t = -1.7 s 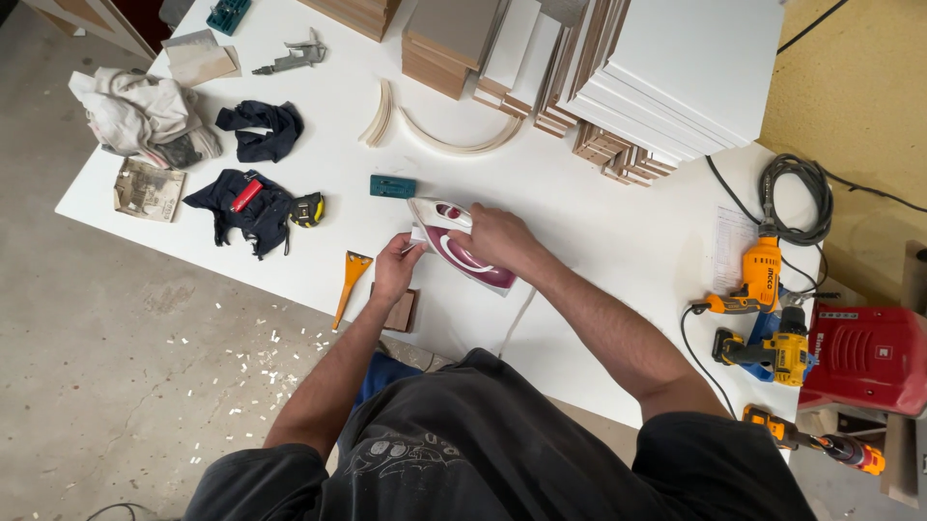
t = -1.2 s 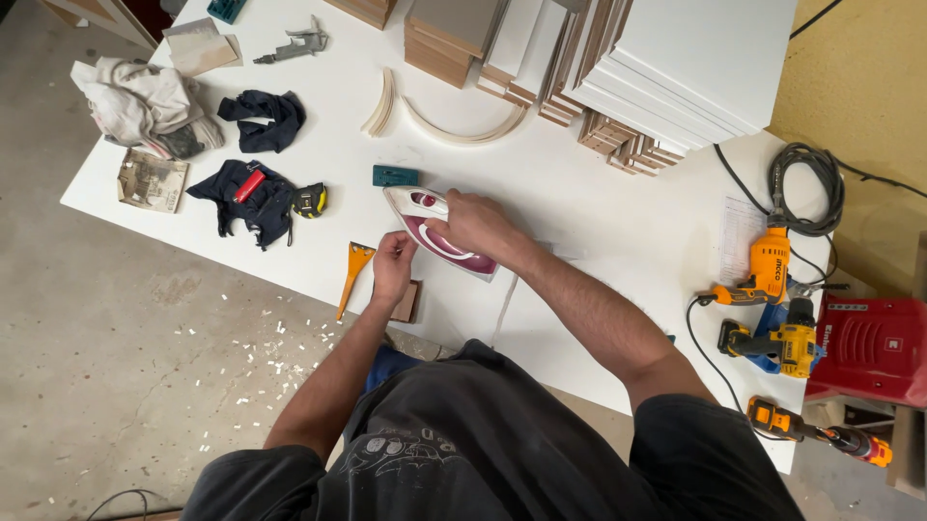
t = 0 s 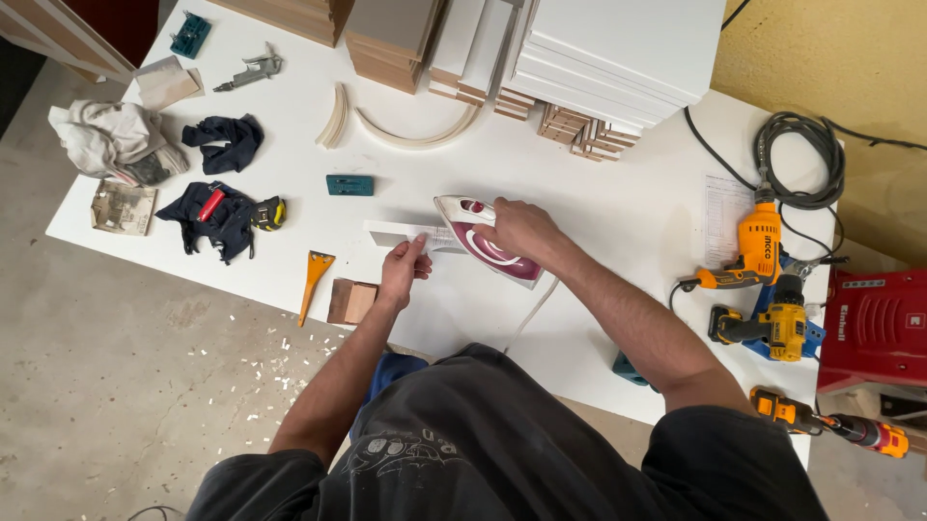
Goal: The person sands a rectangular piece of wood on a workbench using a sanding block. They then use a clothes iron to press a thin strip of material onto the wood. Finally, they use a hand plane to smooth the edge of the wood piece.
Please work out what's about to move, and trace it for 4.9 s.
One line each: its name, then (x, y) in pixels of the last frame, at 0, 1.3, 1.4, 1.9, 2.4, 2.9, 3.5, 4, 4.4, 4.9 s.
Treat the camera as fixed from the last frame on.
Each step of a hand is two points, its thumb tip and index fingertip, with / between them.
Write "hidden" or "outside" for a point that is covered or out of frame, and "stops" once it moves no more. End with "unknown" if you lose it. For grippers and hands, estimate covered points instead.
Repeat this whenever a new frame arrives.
white and purple clothes iron: (490, 240) (620, 229) (616, 233) (604, 234) stops
grey board with white edges: (398, 236) (398, 236) (398, 236) (398, 236) (398, 236) (451, 239) (451, 246) (481, 248) (464, 246) (456, 246)
folded printed paper strip: (432, 237) (449, 169) stops
small wooden block: (359, 302) (359, 302) (359, 302) (367, 292) (474, 291) (542, 246) (460, 232) (369, 227) (457, 243) (547, 246)
left hand: (423, 238)/(421, 256) (389, 164)/(374, 167) (342, 187)/(338, 189) (379, 307)/(350, 287) (460, 316)/(460, 286) (406, 248)/(394, 227) (404, 249)/(396, 238) (400, 244)/(397, 230) (404, 251)/(399, 238) (406, 254)/(398, 241)
right hand: (478, 226)/(503, 219) (606, 252)/(622, 251) (600, 254)/(617, 253) (592, 265)/(608, 268) (469, 297)/(465, 283) (536, 264)/(549, 239) (453, 247)/(463, 224) (367, 243)/(376, 212) (453, 255)/(465, 227) (539, 259)/(557, 238)

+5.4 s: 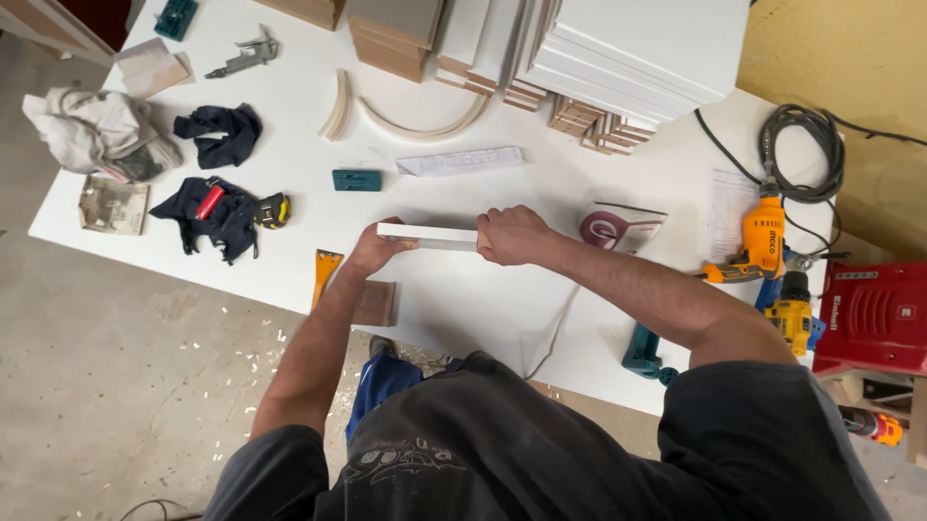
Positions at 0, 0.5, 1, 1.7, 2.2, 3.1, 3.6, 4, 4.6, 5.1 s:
grey board with white edges: (459, 239) (467, 235) (433, 236) (462, 240) (458, 234) (659, 411) (715, 445) (586, 337) (411, 449) outside
small wooden block: (484, 237) (385, 230) (435, 232) (564, 251) (499, 291) (512, 298) stops
teal end cutter with knob: (646, 355) (646, 355) (646, 355) (646, 355) (646, 355) (646, 355) (647, 359) (539, 271) (312, 469) outside
left hand: (420, 249)/(410, 236) (413, 248)/(410, 234) (417, 248)/(411, 236) (418, 251)/(409, 237) (413, 264)/(401, 247) (603, 335)/(606, 333) (627, 364)/(642, 346) (554, 280)/(537, 258) (363, 487)/(305, 454) outside
right hand: (482, 249)/(487, 225) (384, 242)/(391, 214) (434, 245)/(440, 219) (565, 260)/(572, 249) (485, 310)/(499, 274) (699, 424)/(706, 425) (765, 460)/(767, 461) (613, 334)/(624, 321) (409, 447)/(408, 418) outside

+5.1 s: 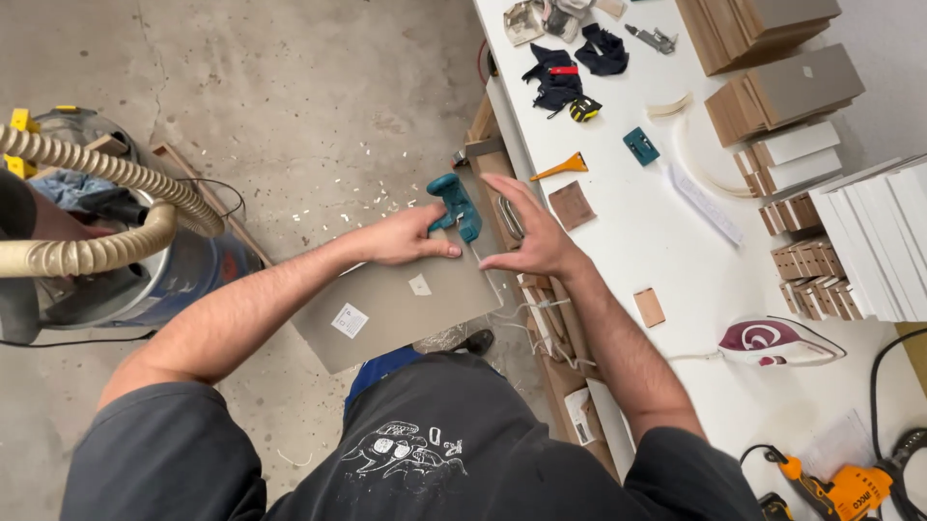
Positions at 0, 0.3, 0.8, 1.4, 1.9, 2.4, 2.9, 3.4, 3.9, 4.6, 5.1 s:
grey board with white edges: (398, 297) (384, 311) (426, 258) (461, 276) (432, 264) (388, 251) (391, 294) (435, 234) (620, 272) (634, 355) (630, 247)
teal end cutter with knob: (453, 207) (443, 235) (425, 155) (391, 195) (393, 155) (417, 128) (457, 211) (402, 139) (445, 183) (634, 175) (660, 138)
left hand: (458, 254)/(445, 231) (437, 275)/(439, 252) (447, 207)/(432, 185) (372, 140)/(412, 196) (388, 121)/(438, 176) (433, 176)/(419, 160) (437, 257)/(442, 232) (402, 162)/(419, 143) (438, 203)/(427, 184) (620, 183)/(628, 161) (662, 176)/(623, 195)
right hand: (479, 275)/(488, 179) (436, 277)/(420, 212) (437, 266)/(447, 247) (481, 295)/(469, 278) (460, 291)/(437, 282) (436, 335)/(408, 280) (457, 262)/(440, 172) (433, 259)/(440, 245) (633, 270)/(646, 271) (650, 346)/(665, 334) (652, 251)/(657, 226)

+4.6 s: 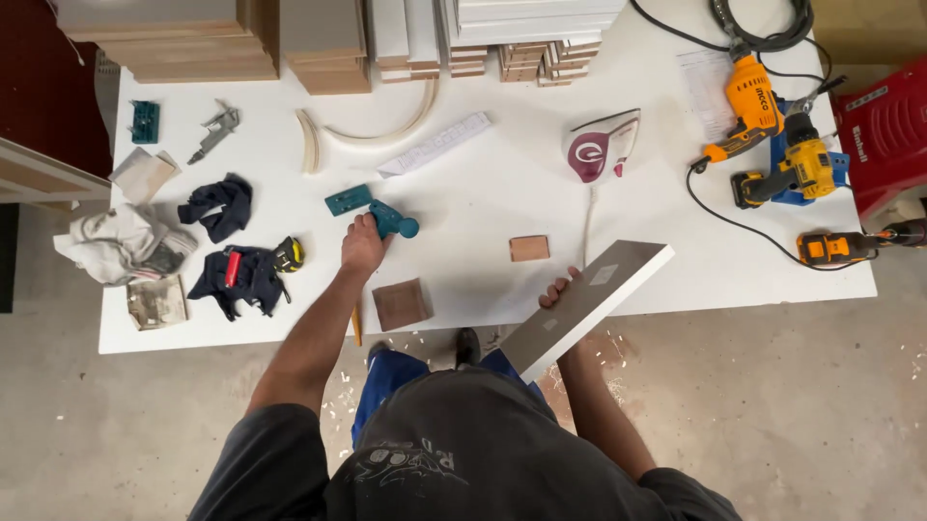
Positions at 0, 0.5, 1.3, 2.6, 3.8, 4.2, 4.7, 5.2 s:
grey board with white edges: (587, 308) (465, 299) (505, 324) (479, 292) stops
teal end cutter with knob: (388, 220) (354, 194) stops
teal rectangular edge trimmer: (348, 200) (348, 200) (348, 200) (336, 190) (404, 336) (430, 332) (590, 340) (433, 383)
left hand: (392, 237)/(370, 219) (413, 278)/(418, 290) (436, 294)/(442, 289) (321, 205)/(322, 199) (463, 304)/(484, 270) (462, 305)/(484, 272) (463, 306)/(485, 277) (466, 299)/(481, 277)
right hand: (581, 284)/(573, 266) (489, 278)/(460, 255) (520, 331)/(528, 340) (415, 327)/(424, 325) (415, 330)/(428, 331) (442, 324)/(451, 327) (606, 345)/(608, 344) (441, 374)/(444, 377)

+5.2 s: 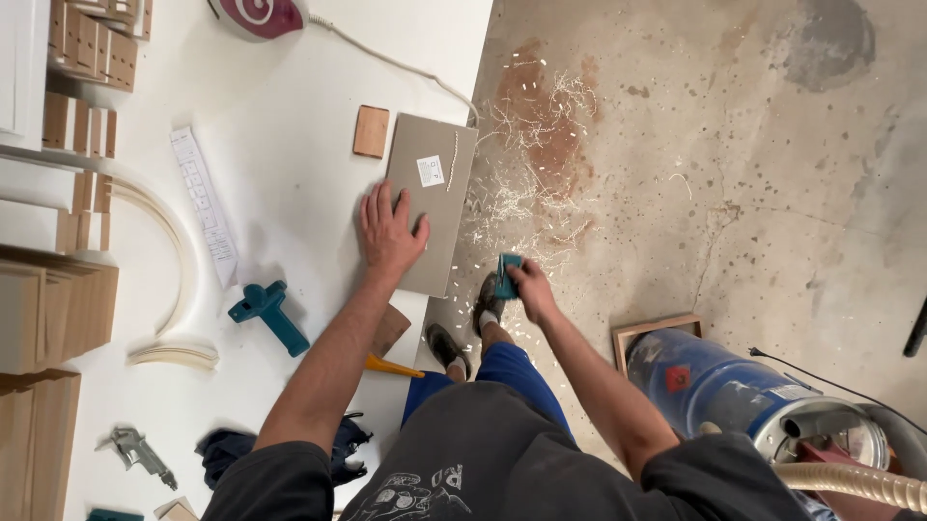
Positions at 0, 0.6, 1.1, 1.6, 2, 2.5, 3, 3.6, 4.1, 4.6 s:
small wooden block: (371, 132) (371, 132) (371, 132) (371, 132) (365, 119) (343, 181) (399, 353) (415, 387) (431, 419) (442, 418)
teal rectangular edge trimmer: (507, 276) (534, 284) (488, 324) (306, 257) (309, 260) (308, 280) stops
brown sandpaper sheet: (388, 329) (388, 329) (388, 329) (367, 320) (374, 315) (363, 314) (393, 344) (450, 387) (438, 416) (448, 418)
left hand: (428, 215)/(406, 190) (527, 261)/(524, 228) (508, 267)/(474, 221) (314, 260)/(301, 247) (333, 266)/(307, 241) (357, 308)/(347, 298) (390, 345)/(395, 318) (474, 460)/(451, 417) (442, 420)/(428, 407) (448, 411)/(434, 409)
right hand: (501, 266)/(504, 263) (537, 287)/(549, 261) (494, 323)/(501, 305) (378, 332)/(379, 325) (346, 146)/(365, 116) (353, 205)/(355, 162) (403, 373)/(395, 353) (449, 391)/(473, 355) (444, 426)/(439, 410) (437, 442)/(427, 405)

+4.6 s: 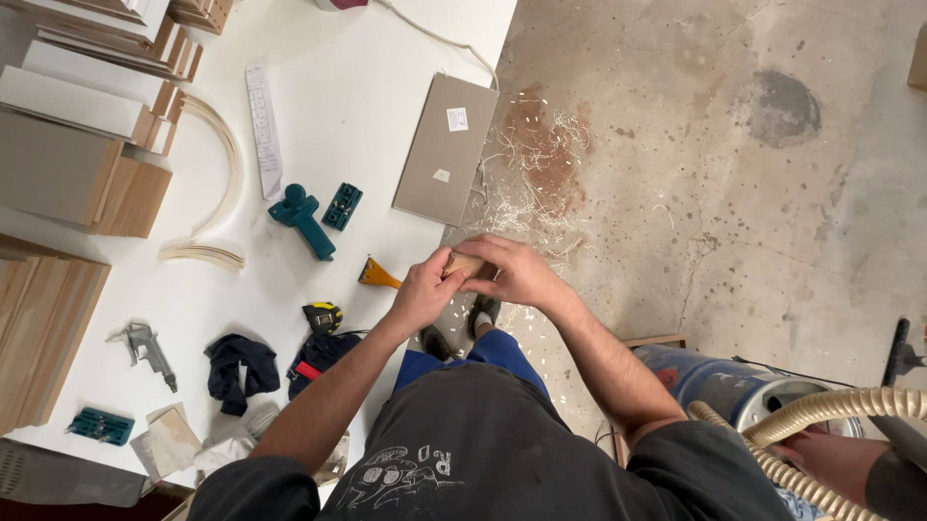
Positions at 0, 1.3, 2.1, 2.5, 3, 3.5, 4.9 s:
small wooden block: (465, 266) (463, 208) (493, 108) (486, 124) (470, 175) (478, 165) (496, 82)
brown sandpaper sheet: (471, 265) (463, 206) (491, 104) (484, 120) (468, 172) (475, 163) (493, 81)
left hand: (468, 272)/(456, 273) (471, 123)/(452, 89) (471, 130)/(453, 95) stops
right hand: (459, 289)/(455, 246) (460, 218)/(469, 204) (485, 114)/(494, 102) (483, 135)/(489, 122) (469, 187)/(470, 175) (472, 179)/(476, 166) (491, 96)/(494, 80)

